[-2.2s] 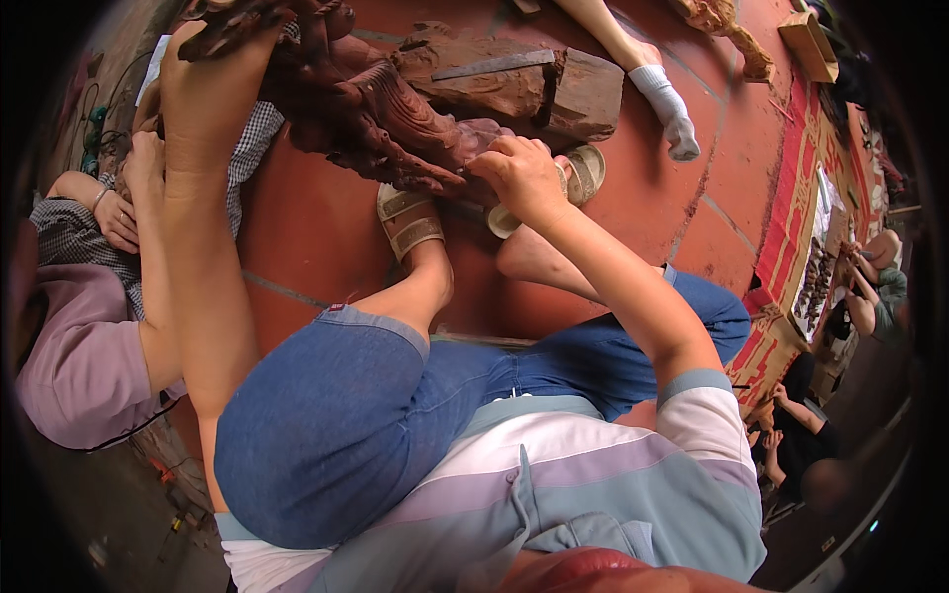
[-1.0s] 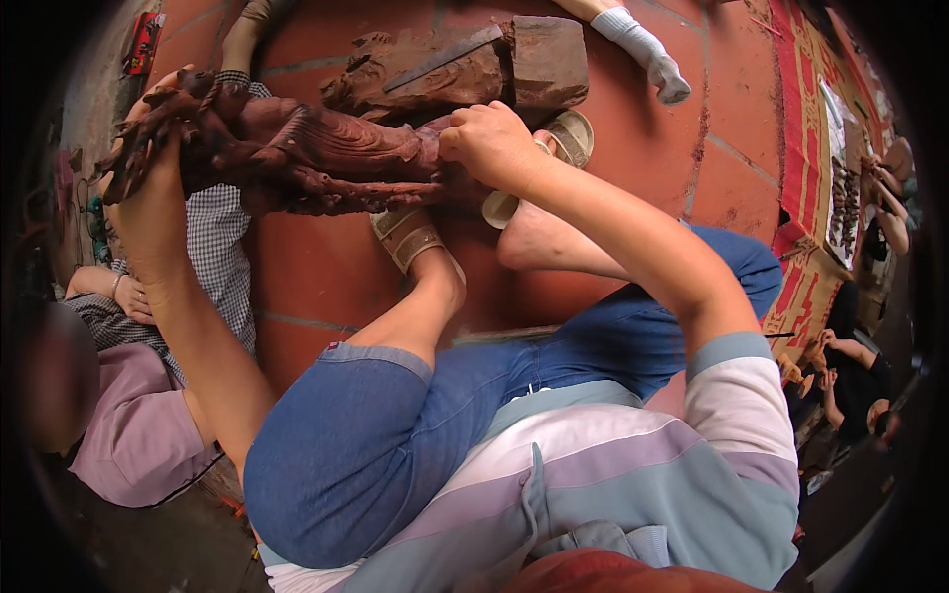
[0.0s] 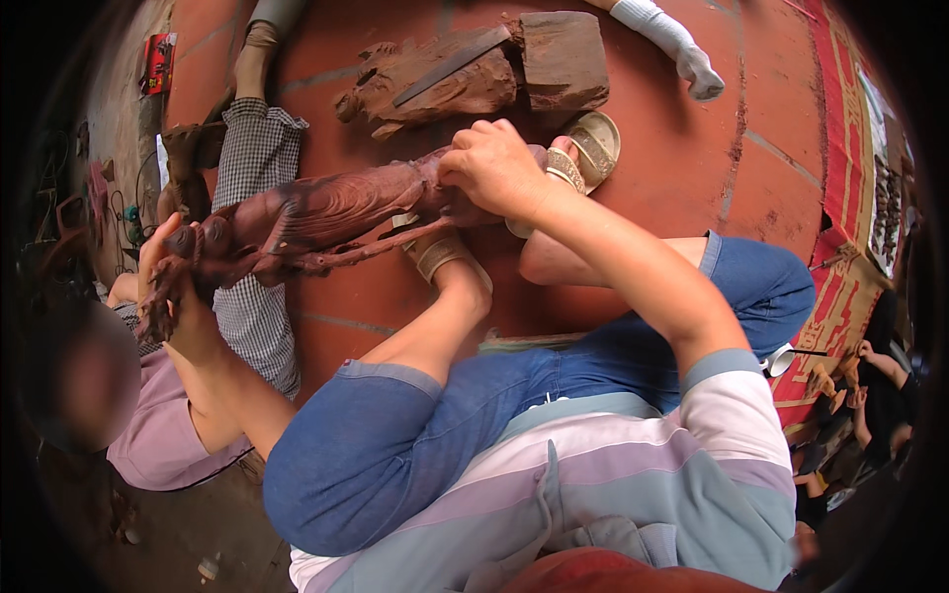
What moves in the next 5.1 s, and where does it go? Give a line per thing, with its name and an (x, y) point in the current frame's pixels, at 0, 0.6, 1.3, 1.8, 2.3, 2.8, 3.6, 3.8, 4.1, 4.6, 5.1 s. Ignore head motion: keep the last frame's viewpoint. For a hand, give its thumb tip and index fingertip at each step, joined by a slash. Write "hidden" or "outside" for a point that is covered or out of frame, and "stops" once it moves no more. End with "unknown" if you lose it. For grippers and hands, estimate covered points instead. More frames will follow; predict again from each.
carved reddish-brown wooden statue: (329, 212) (327, 211) (341, 182) (331, 177) (340, 141) (388, 126) (397, 104) (389, 101) (387, 103) stops
small piece of sandpaper: hidden hidden (558, 133) (493, 154) (525, 221) (491, 155) (476, 163) (505, 144) (490, 154) (490, 146) (518, 138)
left hand: (178, 236)/(170, 209) (191, 238)/(163, 211) (169, 212)/(151, 182) (144, 214)/(147, 194) (154, 107)/(164, 78) (185, 26)/(217, 8) (194, 22)/outside (193, 24)/outside (185, 39)/(213, 11) (178, 40)/(211, 10) (187, 35)/(223, 6)
right hand: (454, 176)/(452, 171) (474, 157)/(473, 155) (567, 137)/(561, 137) (500, 150)/(499, 154) (533, 221)/(525, 222) (507, 163)/(502, 155) (485, 163)/(491, 158) (514, 148)/(520, 144) (501, 157)/(507, 151) (500, 149)/(506, 148) (510, 143)/(516, 140)

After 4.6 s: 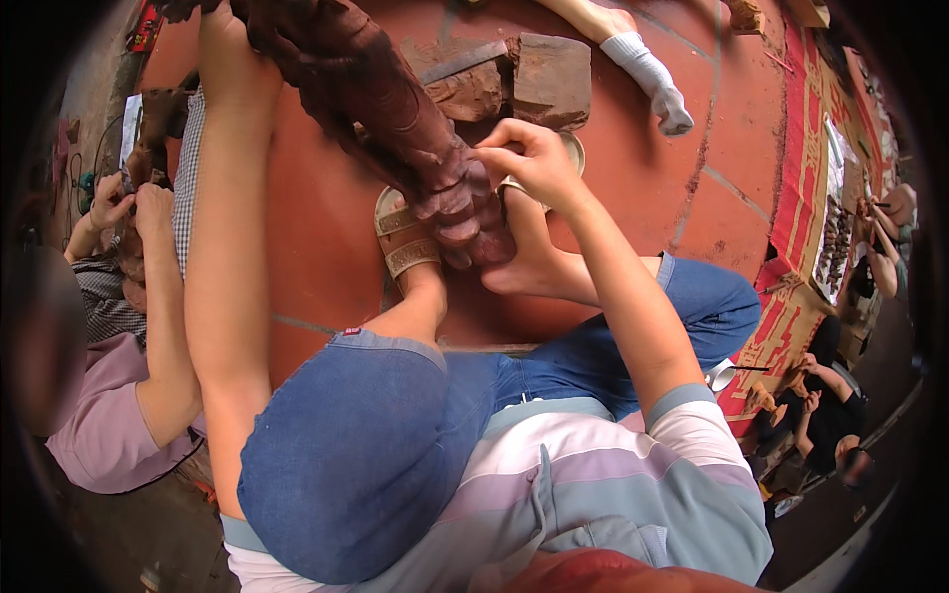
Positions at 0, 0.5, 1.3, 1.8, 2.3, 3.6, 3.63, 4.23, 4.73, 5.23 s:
carved reddish-brown wooden statue: (380, 95) (381, 89) (377, 89) (368, 100) (377, 94) (366, 105) (353, 110) (368, 104) stops
small piece of sandpaper: (472, 153) (499, 149) (466, 176) (478, 162) hidden (509, 134) (481, 145) (489, 147) (515, 127) (482, 194)
left hand: outside outside outside outside outside outside outside (197, 9)/outside (191, 3)/outside outside
right hand: (482, 157)/(487, 156) (491, 153)/(496, 151) (482, 173)/(487, 166) (490, 168)/(501, 160) (492, 157)/(505, 152) (505, 147)/(519, 138) (490, 162)/(503, 150) (493, 159)/(503, 149) (507, 132)/(521, 123) (498, 173)/(509, 165)

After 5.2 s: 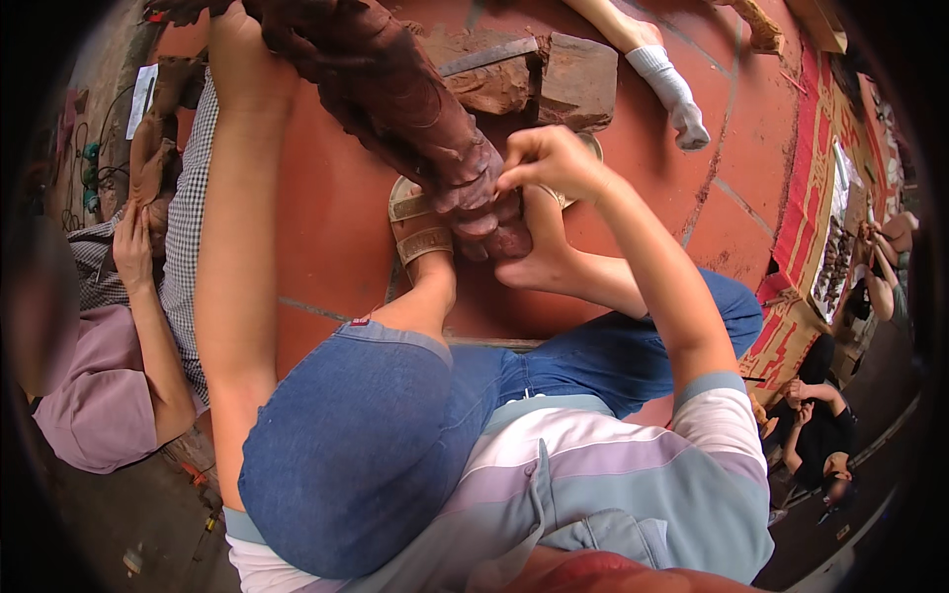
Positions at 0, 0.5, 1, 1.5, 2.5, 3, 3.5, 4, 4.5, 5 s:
carved reddish-brown wooden statue: (391, 89) (391, 92) (396, 92) (390, 98) (349, 123) (367, 123) (370, 116) (366, 112) (369, 99) (368, 112)
small piece of sandpaper: (497, 188) (499, 193) (523, 145) hidden hidden hidden (512, 146) (523, 158) (535, 170) (476, 223)
left hand: outside outside outside outside (135, 81)/(188, 36) (147, 58)/(201, 14) (156, 48)/(214, 4) (160, 39)/outside (176, 10)/outside (168, 28)/outside
right hand: (513, 168)/(525, 160) (515, 172)/(527, 166) (517, 140)/(535, 137) (504, 166)/(520, 161) (501, 190)/(489, 177) (500, 158)/(500, 159) (506, 149)/(515, 144) (487, 189)/(485, 177) (539, 198)/(544, 191) (494, 231)/(506, 224)

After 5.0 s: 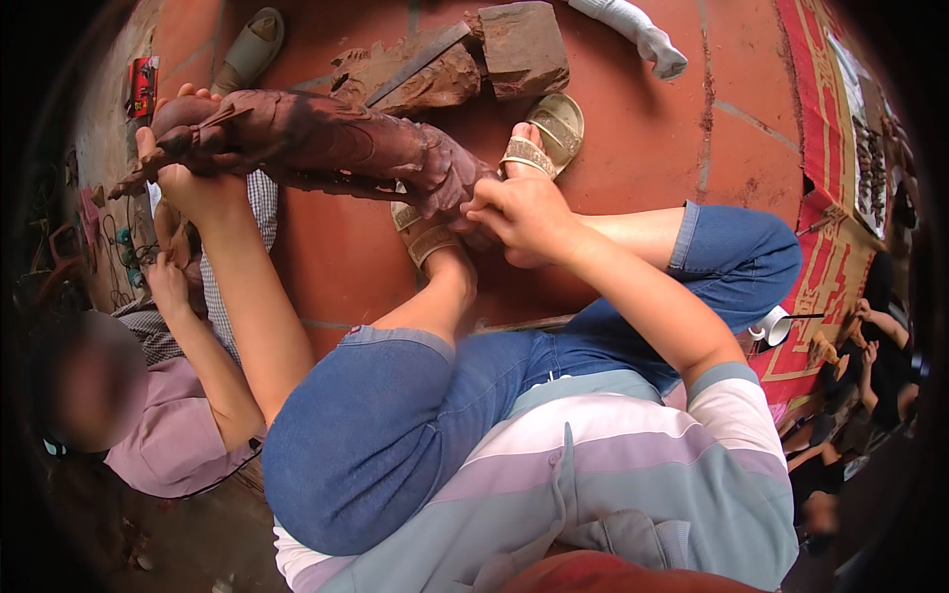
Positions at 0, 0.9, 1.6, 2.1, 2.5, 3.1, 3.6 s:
carved reddish-brown wooden statue: (335, 142) (328, 142) (331, 118) (341, 105) (350, 98) (344, 100) (349, 94)
small piece of sandpaper: (466, 212) (402, 166) (436, 162) (405, 141) (388, 131) (463, 135) (397, 124)
left hand: (142, 137)/(173, 100) (138, 153)/(170, 110) (168, 75)/(196, 43) (175, 59)/(195, 38) (178, 49)/(199, 27) (174, 46)/(198, 26) (179, 53)/(206, 26)
right hand: (485, 215)/(495, 205) (421, 170)/(426, 167) (438, 162)/(442, 163) (436, 147)/(431, 140) (416, 141)/(426, 143) (468, 133)/(471, 132) (430, 138)/(425, 136)

